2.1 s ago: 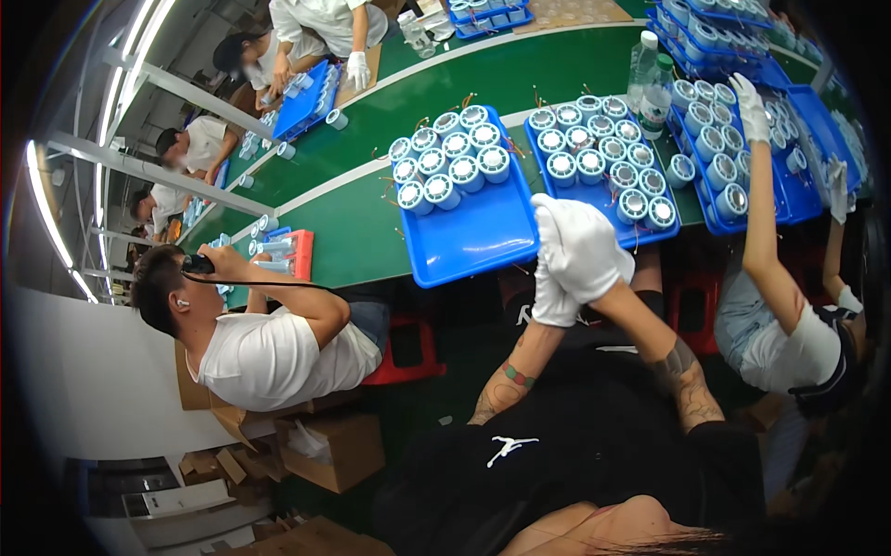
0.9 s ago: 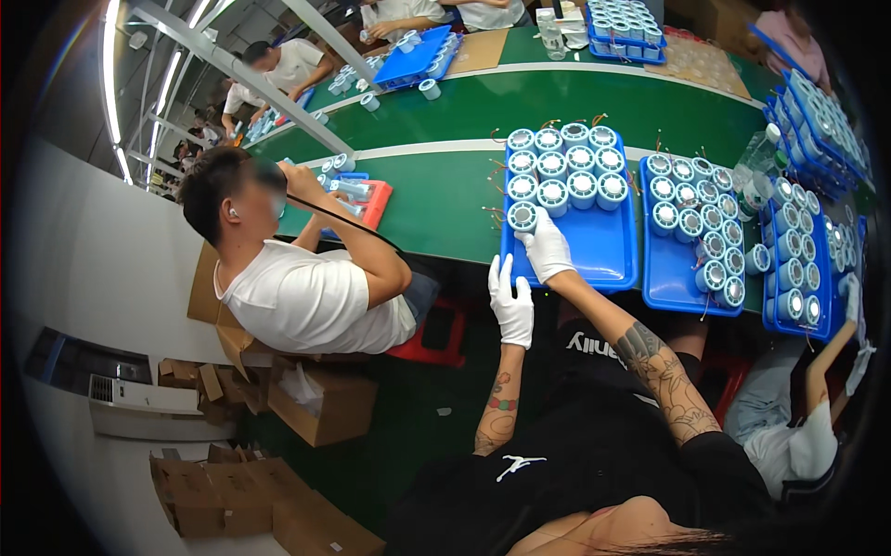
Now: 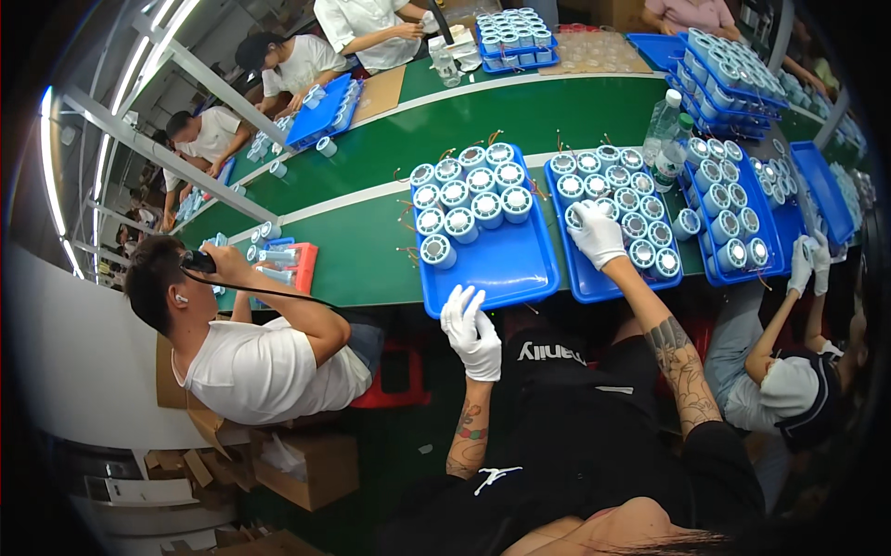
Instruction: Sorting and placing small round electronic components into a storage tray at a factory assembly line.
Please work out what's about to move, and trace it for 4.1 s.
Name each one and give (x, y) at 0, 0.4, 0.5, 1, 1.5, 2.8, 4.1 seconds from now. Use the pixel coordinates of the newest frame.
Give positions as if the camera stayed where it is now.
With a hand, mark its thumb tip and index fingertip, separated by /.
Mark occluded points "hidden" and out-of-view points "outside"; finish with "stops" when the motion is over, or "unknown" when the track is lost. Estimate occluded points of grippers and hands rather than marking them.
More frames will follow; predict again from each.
light blue round wired component: (578, 217) (567, 290) (573, 282) (580, 299) (569, 307) (572, 297) hidden
left hand: (480, 314)/(483, 291) (558, 270)/(568, 254) (564, 268)/(590, 256) (560, 281)/(583, 271) (560, 279)/(582, 260) (556, 281)/(573, 266) (550, 277)/(562, 268)
right hand: (580, 224)/(577, 207) (581, 286)/(563, 262) (599, 272)/(589, 242) (591, 284)/(584, 260) (577, 292)/(573, 268) (566, 273)/(562, 265) (569, 264)/(568, 256)

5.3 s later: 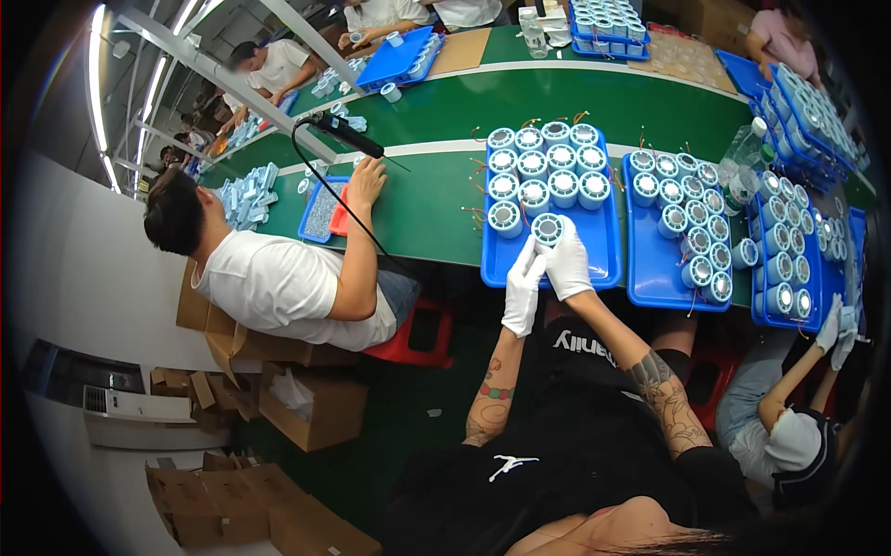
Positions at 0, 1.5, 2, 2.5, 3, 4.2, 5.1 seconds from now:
light blue round wired component: (672, 221) (670, 220) (669, 291) (658, 318) hidden hidden (658, 295)
left hand: (542, 259)/(532, 235) (603, 277)/(600, 253) (661, 274)/(676, 274) (660, 298)/(673, 285) (638, 289)/(658, 273) (628, 280)/(653, 271) (641, 279)/(657, 267)
right hand: (538, 240)/(557, 223) (660, 231)/(674, 197) (705, 273)/(716, 246) (666, 290)/(667, 266) (652, 278)/(654, 249) (639, 274)/(645, 247) (635, 273)/(629, 260)

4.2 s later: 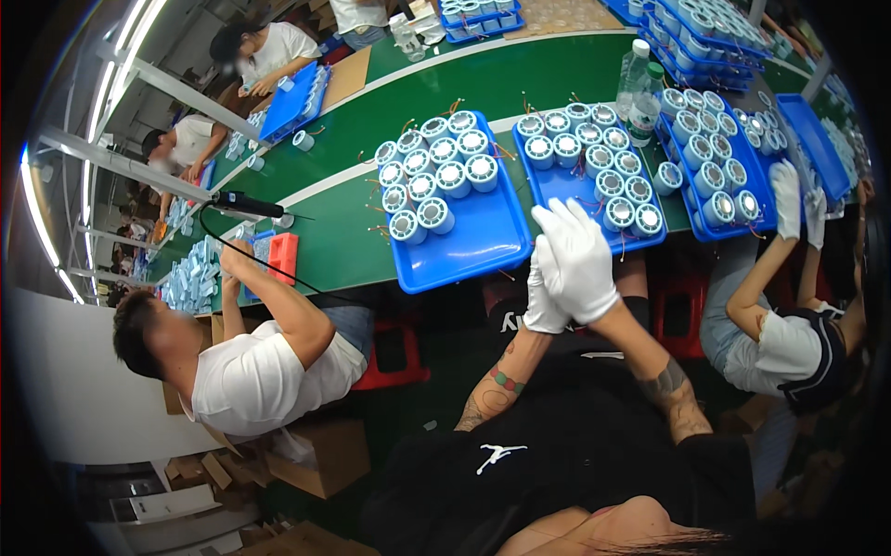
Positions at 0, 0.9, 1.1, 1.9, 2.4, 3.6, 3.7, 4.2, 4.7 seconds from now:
light blue round wired component: hidden (567, 255) (555, 252) (507, 238) (461, 205) stops
light blue round wired component: (620, 213) (620, 213) (620, 213) (620, 213) (620, 213) (612, 218) (610, 222) (577, 274) (580, 265)
left hand: (539, 250)/(562, 232) (552, 245)/(566, 228) (548, 244)/(557, 227) (455, 231)/(475, 215) (451, 283)/(450, 265) (471, 257)/(467, 236) (491, 265)/(490, 245) (569, 267)/(588, 273) (560, 259)/(585, 240)
right hand: (540, 241)/(538, 213) (544, 240)/(536, 230) (541, 236)/(544, 215) (502, 263)/(504, 223) (465, 223)/(477, 197) (609, 227)/(618, 216) (603, 231)/(614, 219) (606, 260)/(602, 222) (604, 266)/(604, 235)

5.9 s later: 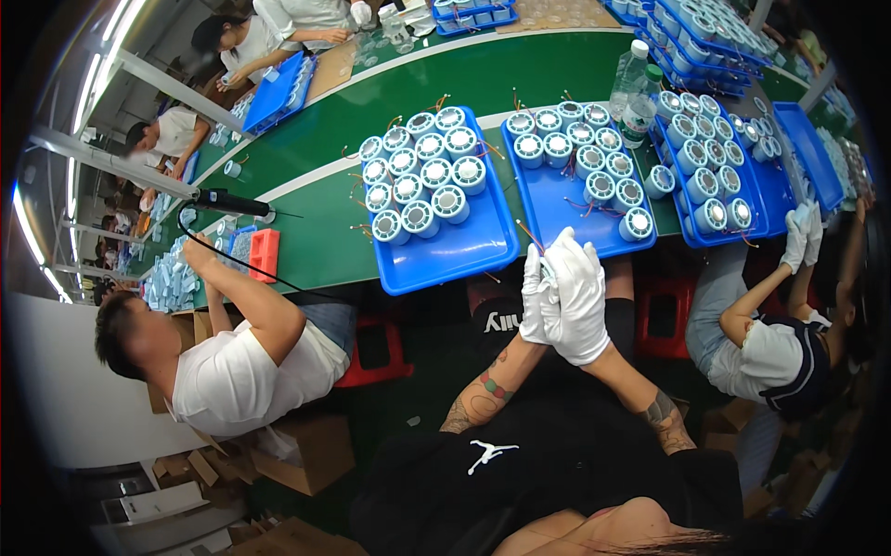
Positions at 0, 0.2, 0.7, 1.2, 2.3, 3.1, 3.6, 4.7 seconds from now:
light blue round wired component: (547, 271) (556, 297) (550, 278) (544, 258) (507, 245) (470, 194) stops
left hand: (536, 255)/(565, 238) (541, 268)/(564, 248) (538, 258)/(554, 233) (523, 264)/(544, 241) (511, 246)/(498, 227) (493, 233)/(480, 209) (482, 229)/(472, 206) (429, 243)/(421, 229)
right hand: (547, 279)/(543, 249) (546, 271)/(538, 247) (542, 264)/(537, 255) (546, 257)/(541, 239) (525, 251)/(530, 235) (484, 203)/(474, 190) (486, 226)/(481, 215) (474, 220)/(487, 229)

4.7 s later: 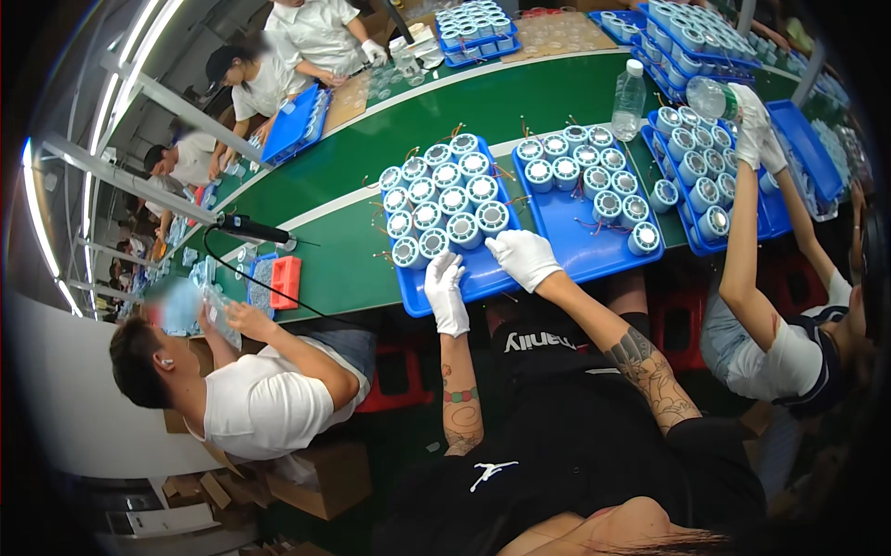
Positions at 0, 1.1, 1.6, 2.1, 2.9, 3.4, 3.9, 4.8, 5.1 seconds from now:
light blue round wired component: (643, 239) (573, 275) (558, 318) (541, 302) (533, 276) (542, 281) (524, 281) (416, 287) (418, 286)
left hand: (453, 266)/(445, 252) (559, 261)/(572, 240) (548, 291)/(571, 259) (527, 280)/(551, 259) (530, 276)/(550, 257) (530, 283)/(544, 270) (521, 282)/(536, 263) (433, 326)/(407, 309) (438, 318)/(417, 295)
right hand: (496, 242)/(507, 251) (587, 289)/(600, 253) (550, 274)/(541, 247) (540, 283)/(531, 259) (536, 280)/(536, 272) (536, 278)/(533, 263) (534, 272)/(531, 252) (425, 296)/(423, 275) (458, 287)/(444, 272)

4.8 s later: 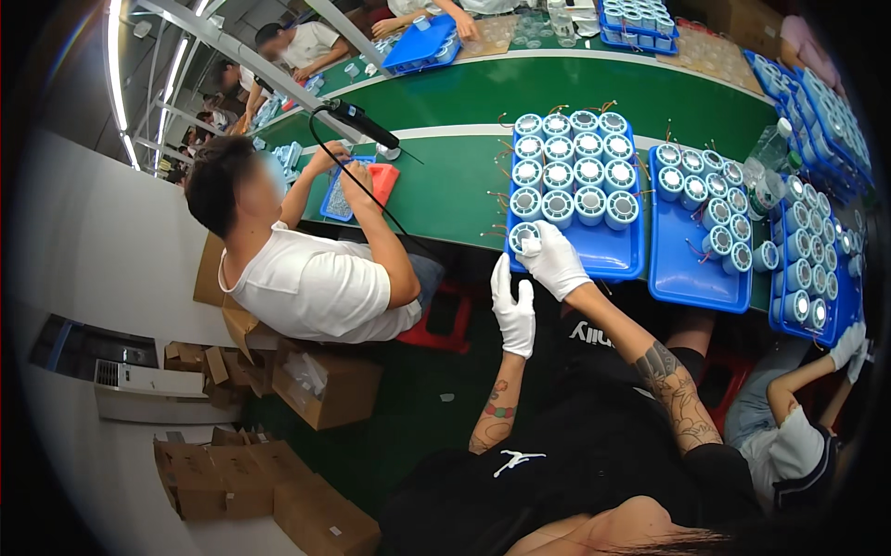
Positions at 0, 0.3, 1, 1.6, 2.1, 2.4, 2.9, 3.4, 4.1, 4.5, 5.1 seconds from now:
light blue round wired component: (718, 242) (718, 242) (707, 251) (677, 272) (675, 300) (665, 318) (663, 291) (668, 288) (675, 284) (657, 285) (588, 277)
left hand: (524, 284)/(505, 257) (531, 278)/(522, 247) (553, 295)/(557, 269) (670, 259)/(675, 237) (669, 270)/(696, 267) (668, 280)/(692, 273) (655, 273)/(680, 266) (670, 276)/(693, 276) (657, 280)/(675, 277) (649, 276)/(665, 270) (563, 277)/(574, 266)
right hand: (527, 251)/(533, 230) (563, 256)/(556, 235) (700, 251)/(714, 247) (708, 298)/(708, 276) (683, 304)/(691, 273) (673, 294)/(672, 269) (671, 283)/(671, 264) (674, 293)/(674, 280) (682, 283)/(677, 277) (660, 285)/(661, 265) (588, 293)/(584, 259)

